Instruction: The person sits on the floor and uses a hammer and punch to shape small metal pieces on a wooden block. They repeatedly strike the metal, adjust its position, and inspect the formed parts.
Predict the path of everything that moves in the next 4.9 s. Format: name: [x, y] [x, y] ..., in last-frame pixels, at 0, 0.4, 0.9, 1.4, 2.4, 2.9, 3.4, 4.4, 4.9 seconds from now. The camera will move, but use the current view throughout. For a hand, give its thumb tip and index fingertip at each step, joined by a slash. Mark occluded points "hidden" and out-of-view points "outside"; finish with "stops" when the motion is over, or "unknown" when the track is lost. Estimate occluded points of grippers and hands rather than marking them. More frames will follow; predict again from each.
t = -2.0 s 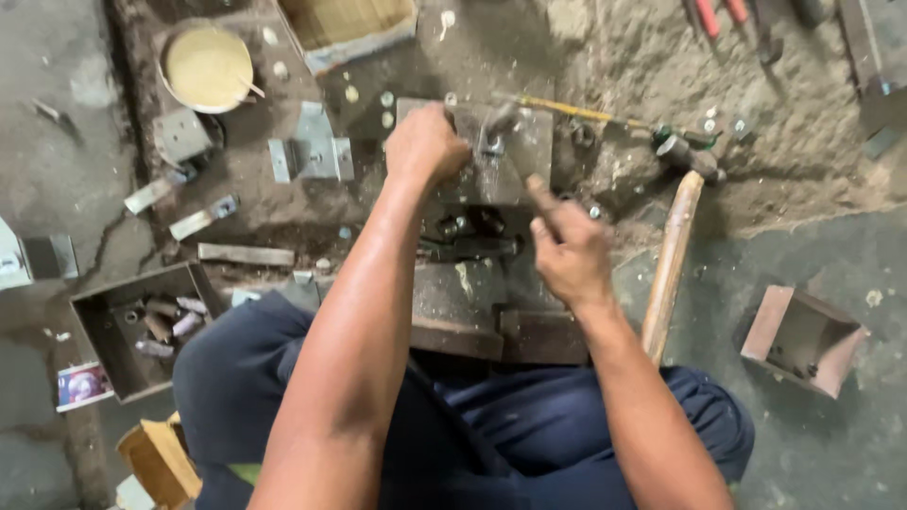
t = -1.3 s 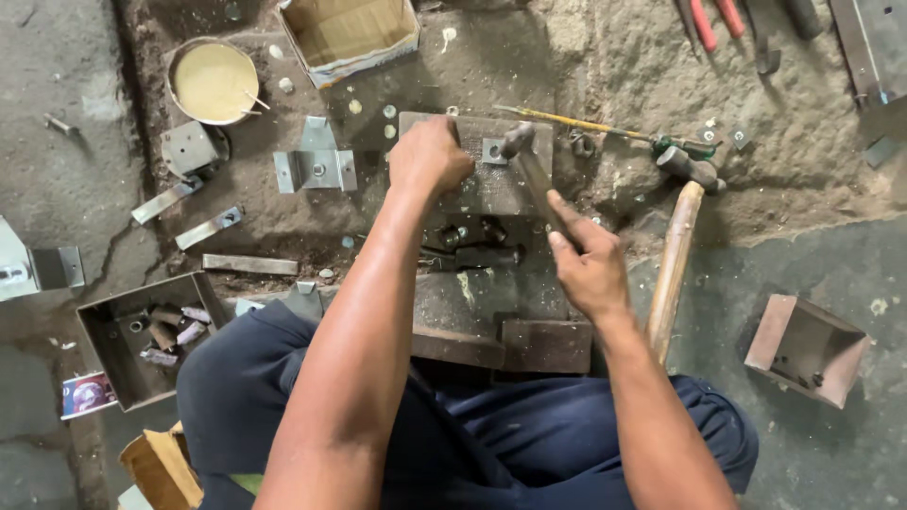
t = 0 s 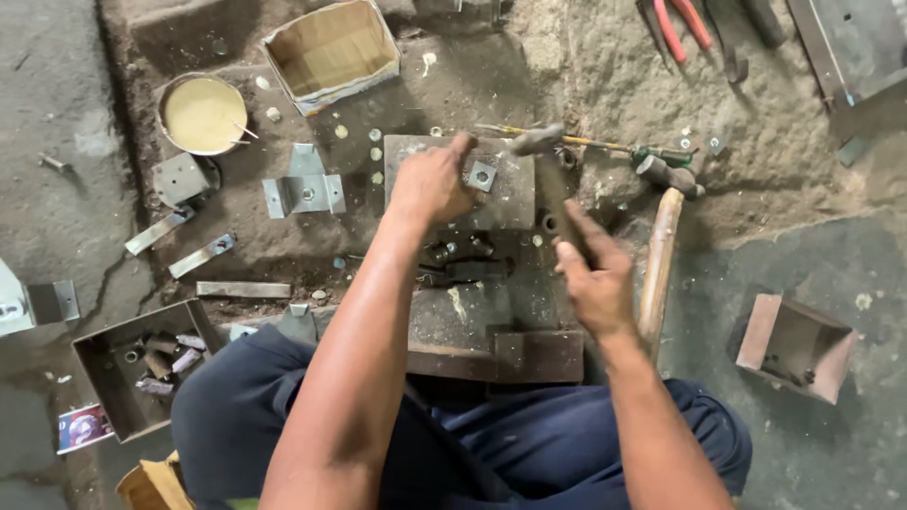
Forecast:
small ball-peen hammer with dark handle: [561, 213] [540, 397] [603, 219] [567, 228] [561, 210] [565, 208] [600, 208] [599, 202] [597, 214]
small square metal plate with hole: [482, 176] [494, 174] [512, 172] [512, 172] [512, 172] [512, 172] [502, 170] [502, 171] [495, 189]
left hand: [471, 197]/[463, 158] [452, 382]/[446, 362] [484, 197]/[478, 187] [474, 175]/[474, 160] [472, 175]/[470, 161] [484, 169]/[477, 143] [512, 171]/[501, 168] [489, 188]/[500, 157] [498, 207]/[499, 173]
right hand: [559, 249]/[567, 210] [543, 415]/[542, 381] [594, 255]/[601, 213] [570, 255]/[575, 217] [565, 253]/[569, 216] [561, 238]/[570, 198] [588, 235]/[602, 194] stops

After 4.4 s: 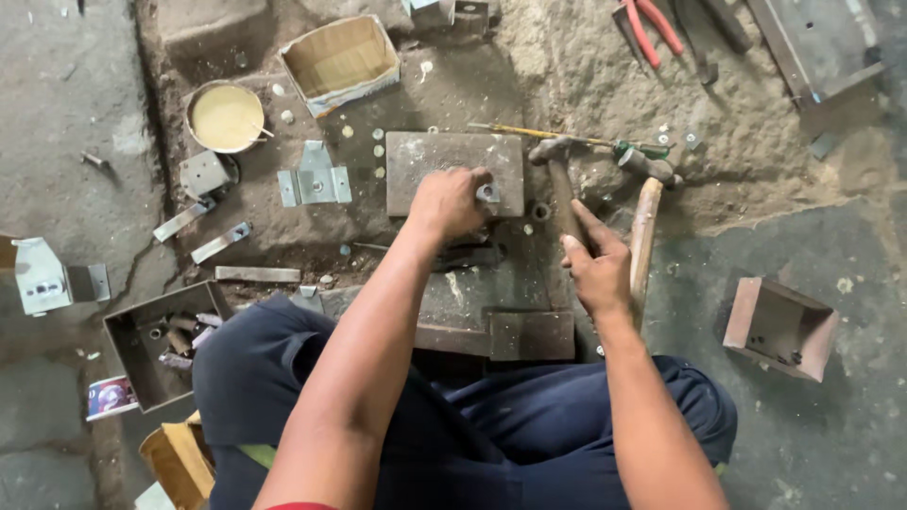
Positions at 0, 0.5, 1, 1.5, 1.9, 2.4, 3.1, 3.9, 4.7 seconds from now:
small ball-peen hammer with dark handle: [567, 211] [568, 223] [564, 230] stops
small square metal plate with hole: [488, 193] [481, 208] [509, 225] [537, 241] [534, 244] [516, 279] [543, 252] [538, 277] [539, 266]
bent sheet-metal bracket with tapered tab: [315, 180] [315, 180] [315, 180] [320, 198] [332, 190] [541, 283] [560, 269] [563, 264] [564, 240]
left hand: [475, 207]/[483, 180] [484, 223]/[482, 194] [522, 260]/[515, 228] [304, 200]/[277, 210] [297, 179]/[296, 177] [500, 264]/[487, 261] [534, 243]/[525, 265] [535, 241]/[537, 253] [530, 231]/[531, 240]
right hand: [564, 243]/[574, 206] [564, 244]/[571, 209] [540, 234]/[530, 233] [552, 232]/[544, 232] [550, 235]/[541, 235] [530, 265]/[525, 261] [562, 246]/[562, 246] [546, 263]/[550, 242] [531, 272]/[550, 249]

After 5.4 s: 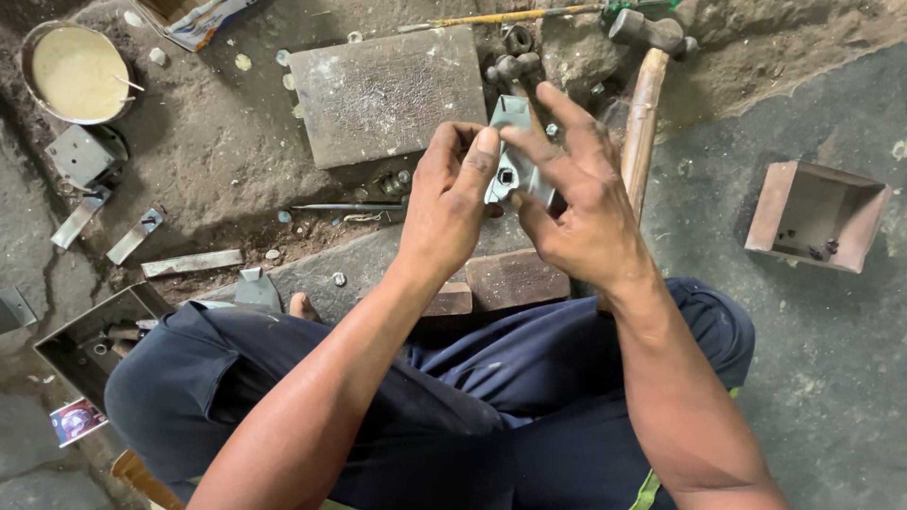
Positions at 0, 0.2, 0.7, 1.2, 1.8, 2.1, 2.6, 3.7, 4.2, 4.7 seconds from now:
small square metal plate with hole: [506, 176] [507, 175] [504, 174] [497, 167] [495, 168] hidden hidden [389, 66] stops
bent sheet-metal bracket with tapered tab: [512, 156] [513, 156] [510, 154] [502, 148] [496, 147] [500, 145] [374, 37] [385, 53] stops
left hand: [490, 134]/[492, 142] [489, 133]/[492, 142] [484, 130]/[491, 143] [501, 170]/[489, 130] [486, 186]/[478, 124] [495, 147]/[494, 135] [350, 5]/[380, 21] [366, 36]/[352, 47] [369, 33]/[354, 42] [370, 30]/[354, 40]
right hand: [514, 198]/[510, 137] [494, 196]/[523, 142] [494, 196]/[512, 148] [511, 194]/[511, 151] [508, 192]/[503, 148] [506, 190]/[507, 142] [393, 74]/[388, 30] [394, 80]/[385, 48] stops

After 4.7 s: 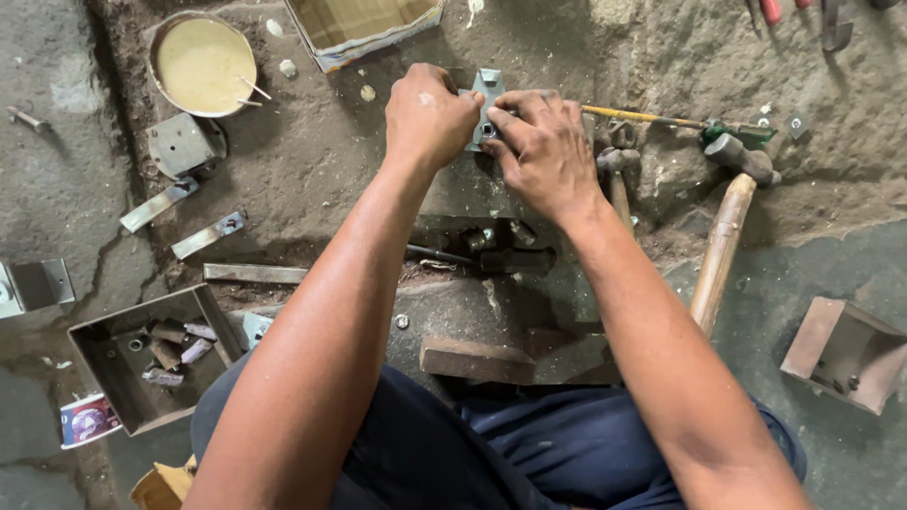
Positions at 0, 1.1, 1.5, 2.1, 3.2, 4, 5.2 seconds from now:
short hollow steel punch: [622, 135] [622, 135] [622, 135] [622, 135] [622, 135] [624, 136] [500, 122]
right hand: [487, 147]/[490, 113] [504, 159]/[516, 100] [493, 145]/[492, 111] [484, 149]/[491, 114] [486, 154]/[490, 103] [616, 133]/[638, 134] [514, 131]/[515, 87]

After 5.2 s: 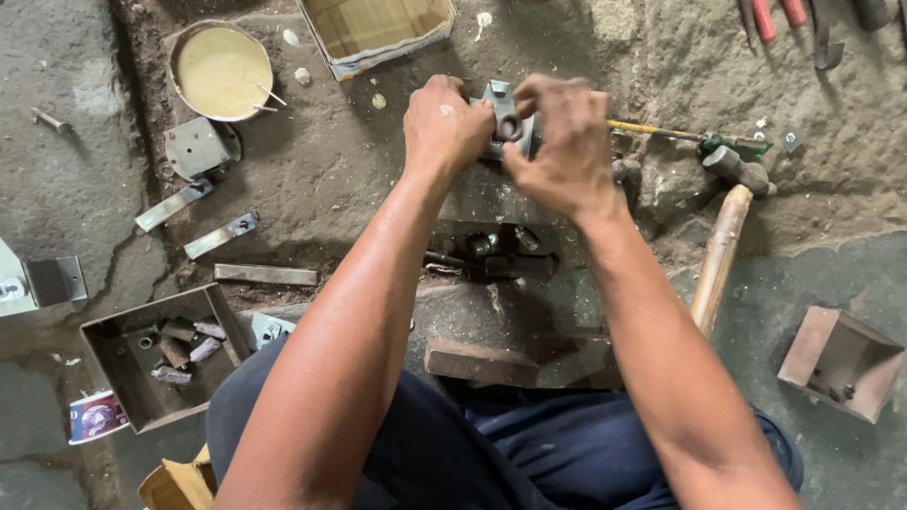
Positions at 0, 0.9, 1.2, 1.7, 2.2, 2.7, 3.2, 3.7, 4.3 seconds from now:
short hollow steel punch: [509, 129] [538, 149] [498, 137] hidden hidden hidden [576, 172] stops
short dark hollow steel punch: hidden hidden hidden hidden hidden hidden hidden [603, 221] [600, 147]
right hand: [522, 137]/[524, 96] [517, 159]/[528, 127] [501, 151]/[496, 115] [504, 153]/[503, 111] [494, 153]/[501, 116] [495, 155]/[504, 120] [582, 175]/[602, 140] [608, 242]/[613, 205] [594, 172]/[606, 139]

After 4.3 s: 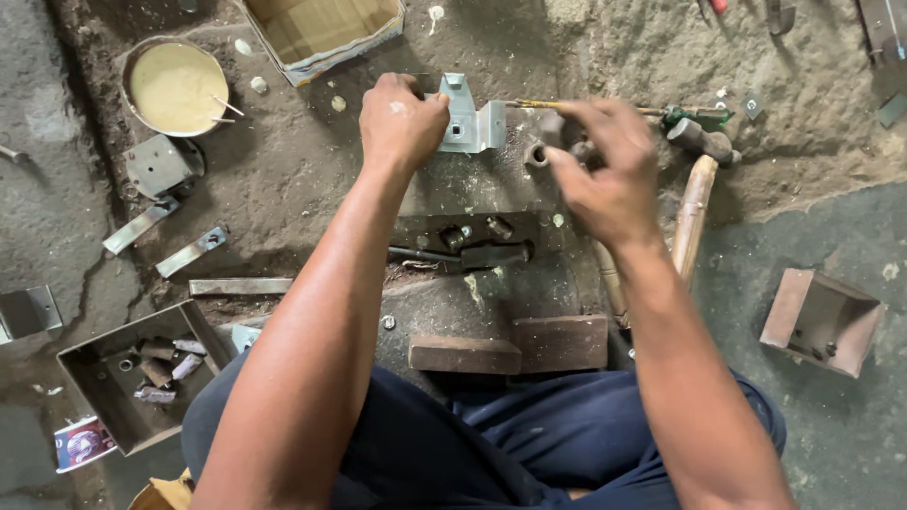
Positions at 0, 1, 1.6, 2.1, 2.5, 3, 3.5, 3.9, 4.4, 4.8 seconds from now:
large hammer with pale wooden handle: [687, 234] [687, 234] [682, 241] [670, 225] [583, 212] [546, 231] [659, 239] [652, 242] stops
small square metal plate with hole: [456, 129] hidden hidden hidden hidden hidden hidden hidden [634, 174] [540, 159]
bent sheet-metal bracket with tapered tab: [462, 120] [453, 103] [463, 111] [459, 110] [455, 116] [459, 116] [460, 109] [564, 168] [642, 158] [551, 150]
short dark hollow steel punch: [557, 127] [457, 127] [454, 122] [454, 122] [454, 122] [454, 122] [462, 117] [569, 197] [565, 253] [537, 239]
left hand: [439, 96]/[412, 86] [438, 93]/[410, 83] [437, 91]/[409, 80] [436, 89]/[405, 78] [433, 95]/[415, 93] [435, 94]/[410, 85] [451, 85]/[438, 100] [565, 159]/[531, 178] [604, 117]/[590, 158] [536, 118]/[506, 143]
right hand: [552, 153]/[560, 119] [463, 142]/[454, 98] [656, 244]/[703, 228] [638, 281]/[679, 199] [566, 296]/[617, 219] [536, 278]/[565, 194] [626, 249]/[679, 199] [546, 211]/[585, 162] [549, 266]/[568, 237] [525, 259]/[536, 225]

